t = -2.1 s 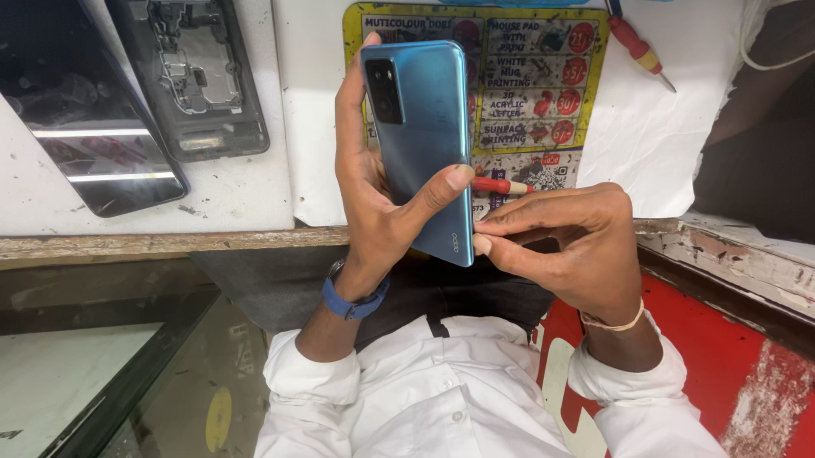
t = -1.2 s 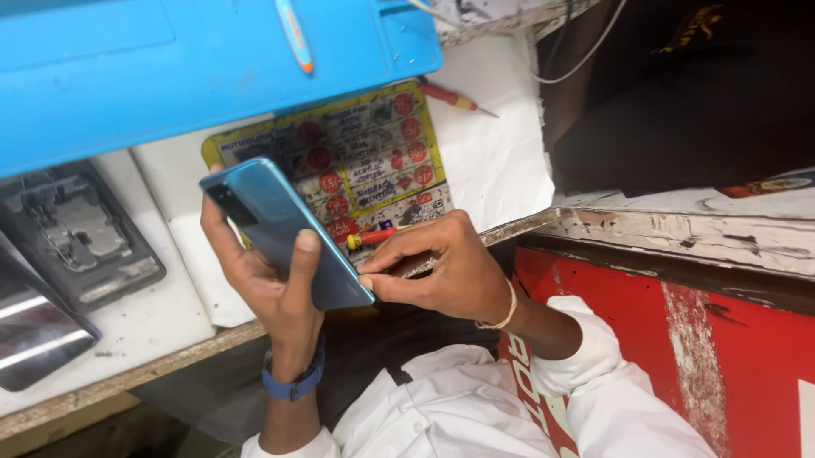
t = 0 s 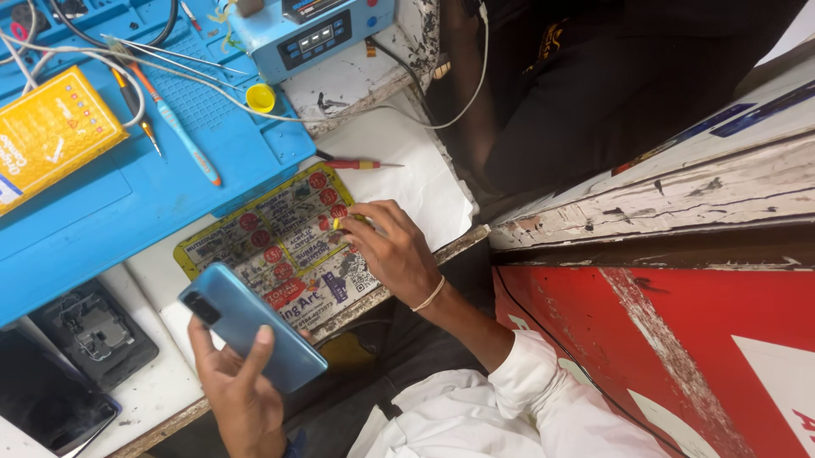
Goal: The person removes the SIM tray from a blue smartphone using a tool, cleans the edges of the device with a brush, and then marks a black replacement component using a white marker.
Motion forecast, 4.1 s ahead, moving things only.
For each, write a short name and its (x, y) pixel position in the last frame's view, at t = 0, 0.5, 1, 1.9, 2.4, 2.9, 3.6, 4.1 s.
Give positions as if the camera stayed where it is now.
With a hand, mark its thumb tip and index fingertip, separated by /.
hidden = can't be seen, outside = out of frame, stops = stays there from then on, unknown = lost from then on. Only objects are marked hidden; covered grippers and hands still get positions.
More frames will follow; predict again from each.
blue smartphone: (252, 327) (331, 331) (309, 279) (310, 293) (314, 285) (286, 290) (221, 316) (222, 308)
left hand: (270, 330)/(219, 293) (342, 342)/(310, 283) (326, 307)/(274, 264) (342, 301)/(312, 244) (340, 307)/(326, 244) (253, 323)/(179, 308) (233, 306)/(208, 285) (247, 299)/(214, 286)
right hand: (348, 241)/(344, 221) (341, 289)/(331, 280) (355, 270)/(350, 253) (356, 287)/(349, 272) (356, 287)/(348, 263) (349, 302)/(347, 281) (332, 336)/(326, 322) (336, 329)/(332, 316)

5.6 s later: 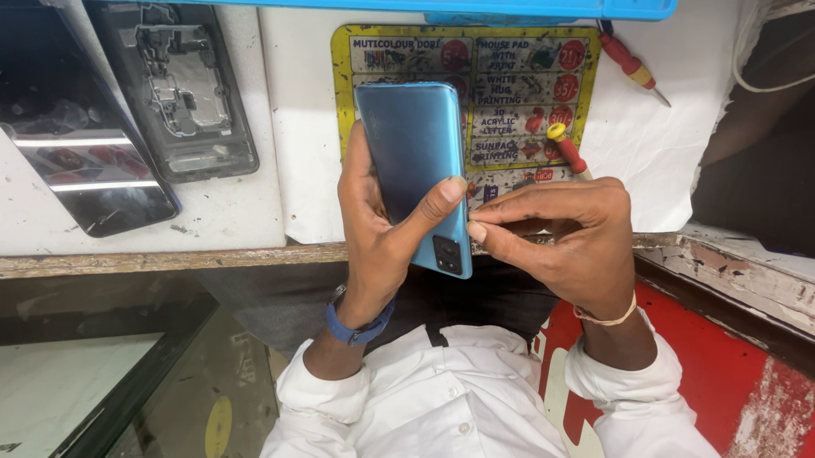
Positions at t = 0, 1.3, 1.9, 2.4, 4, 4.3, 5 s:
blue smartphone: (415, 172) (432, 194) (414, 155) (427, 170) (391, 195) (377, 194) (393, 180)
left hand: (458, 183)/(419, 126) (453, 187)/(425, 135) (423, 184)/(373, 102) (428, 186)/(388, 126) (406, 197)/(392, 137) (380, 189)/(381, 135) (411, 187)/(387, 112)
right hand: (477, 228)/(483, 210) (483, 190)/(483, 173) (577, 179)/(604, 155) (536, 197)/(551, 165) outside unknown

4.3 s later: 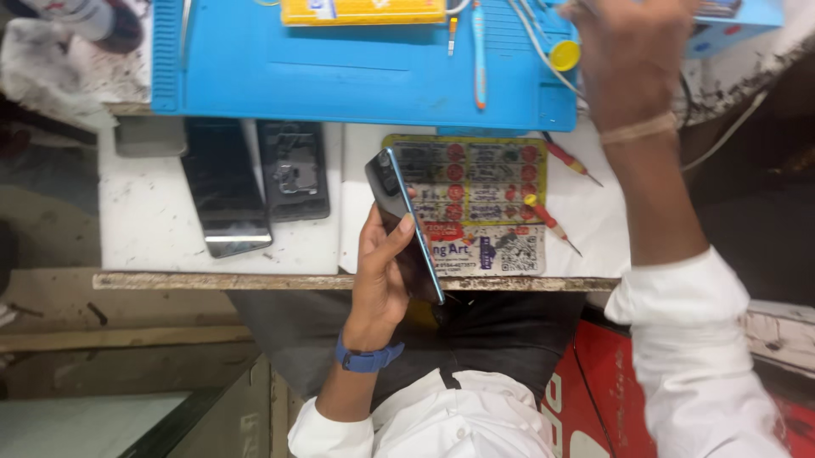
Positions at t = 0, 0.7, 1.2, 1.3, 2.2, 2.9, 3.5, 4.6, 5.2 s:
blue smartphone: (405, 226) (418, 212) (417, 214) (417, 214) (409, 214) (399, 211) (407, 200) (415, 206) (416, 206)
SIM ejector pin with rubber band loop: hidden (463, 273) (465, 275) (463, 275) (454, 266) (631, 75) stops
SIM tray: hidden hidden hidden hidden hidden hidden hidden (462, 246) (533, 180)
left hand: (409, 218)/(408, 191) (431, 211)/(415, 174) (444, 221)/(416, 175) (446, 219)/(418, 177) (440, 215)/(399, 178) (424, 201)/(393, 177) (442, 200)/(400, 185) (450, 204)/(400, 181) (450, 204)/(400, 178)

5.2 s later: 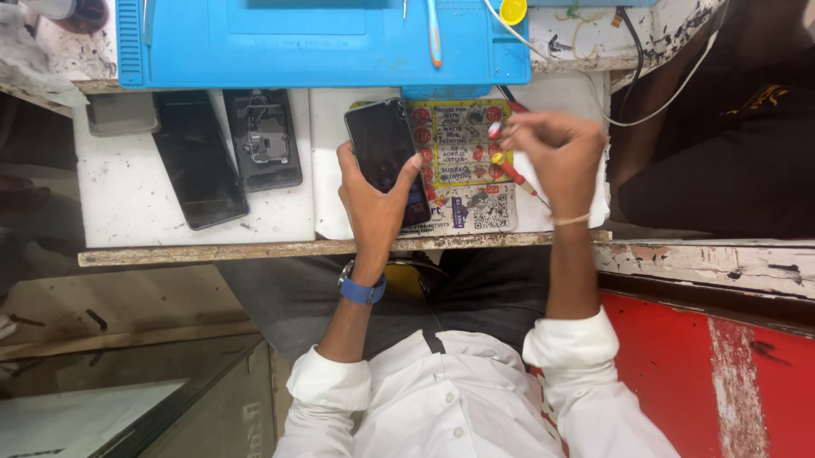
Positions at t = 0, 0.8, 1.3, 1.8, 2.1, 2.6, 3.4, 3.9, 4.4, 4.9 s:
blue smartphone: (388, 162) (383, 161) (392, 176) (384, 167) (386, 168) (386, 162) (397, 175) (389, 182) (385, 172) (389, 171)
SIM tray: (495, 130) (510, 51) stops
left hand: (419, 156)/(373, 137) (409, 156)/(366, 137) (411, 158)/(362, 141) (397, 148)/(387, 135) (401, 151)/(387, 135) (394, 149)/(382, 140) (417, 220)/(375, 178) (398, 208)/(381, 189) (405, 188)/(391, 154) (410, 189)/(394, 159)
right hand: (517, 125)/(511, 113) (535, 47)/(538, 40) (494, 143)/(491, 139) (429, 222)/(424, 209) (429, 219)/(425, 208) (433, 212)/(429, 194) (448, 198)/(441, 176) (442, 222)/(438, 191) (426, 233)/(424, 219) (427, 225)/(426, 213)

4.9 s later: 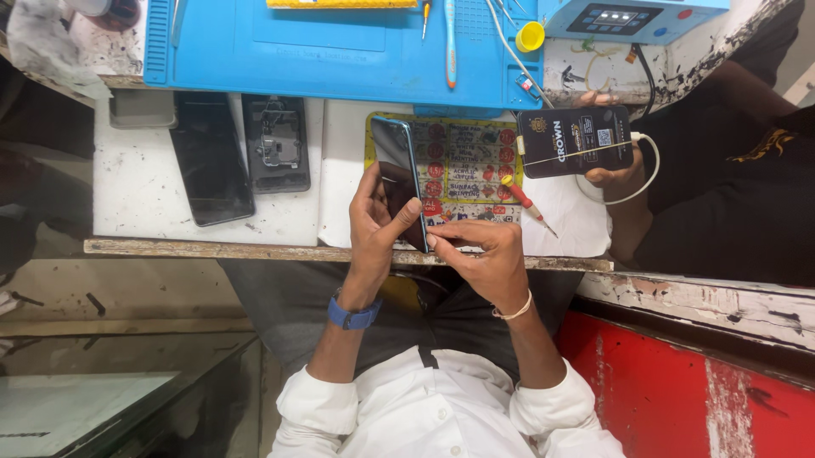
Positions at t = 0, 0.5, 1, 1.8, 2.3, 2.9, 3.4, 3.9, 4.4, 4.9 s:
blue smartphone: (400, 183) (392, 184) (396, 184) (411, 180) (421, 173) (427, 194) (384, 198) (389, 193) (395, 175) (395, 177)
blue and orange toothbrush: (450, 23) (450, 23) (450, 23) (450, 23) (450, 23) (450, 23) (450, 23) (446, 9) (457, 192) (454, 197)
left hand: (420, 202)/(406, 171) (416, 194)/(397, 163) (421, 196)/(397, 162) (420, 194)/(402, 160) (416, 192)/(411, 163) (415, 189)/(403, 169) (372, 202)/(356, 191) (366, 210)/(362, 193) (378, 199)/(369, 184) (372, 204)/(370, 185)
right hand: (433, 239)/(433, 227) (430, 239)/(428, 224) (436, 238)/(435, 225) (456, 215)/(455, 190) (470, 205)/(475, 188) (455, 216)/(463, 191) (496, 197)/(485, 176) (462, 53)/(474, 0) (455, 211)/(454, 192) (452, 225)/(449, 217)

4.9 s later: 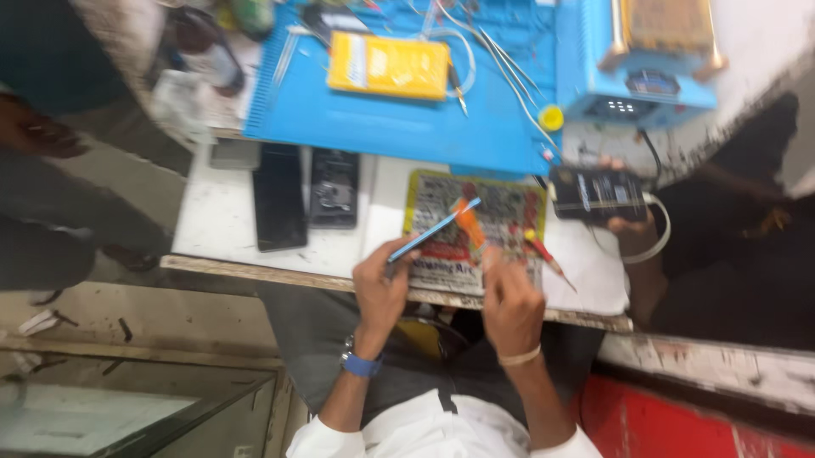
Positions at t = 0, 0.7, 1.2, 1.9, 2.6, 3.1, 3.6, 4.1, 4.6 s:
blue smartphone: (434, 229) (431, 233) (434, 232) (438, 234) (441, 233) (440, 233) (424, 233) (445, 252) (451, 253)
blue and orange toothbrush: (485, 249) (471, 261) (472, 264) (494, 250) (467, 271) (472, 270) (511, 276) (500, 274) (494, 271)
left hand: (413, 250)/(413, 234) (414, 253)/(413, 238) (414, 254)/(416, 239) (419, 253)/(419, 236) (421, 252)/(420, 237) (421, 254)/(421, 239) (434, 236)/(422, 223) (456, 249)/(453, 232) (455, 253)/(454, 235)
right hand: (482, 274)/(480, 267) (478, 275)/(477, 262) (478, 279)/(479, 263) (482, 274)/(485, 264) (481, 280)/(482, 262) (487, 280)/(487, 260) (514, 291)/(507, 271) (500, 301)/(502, 275) (498, 291)/(500, 264)

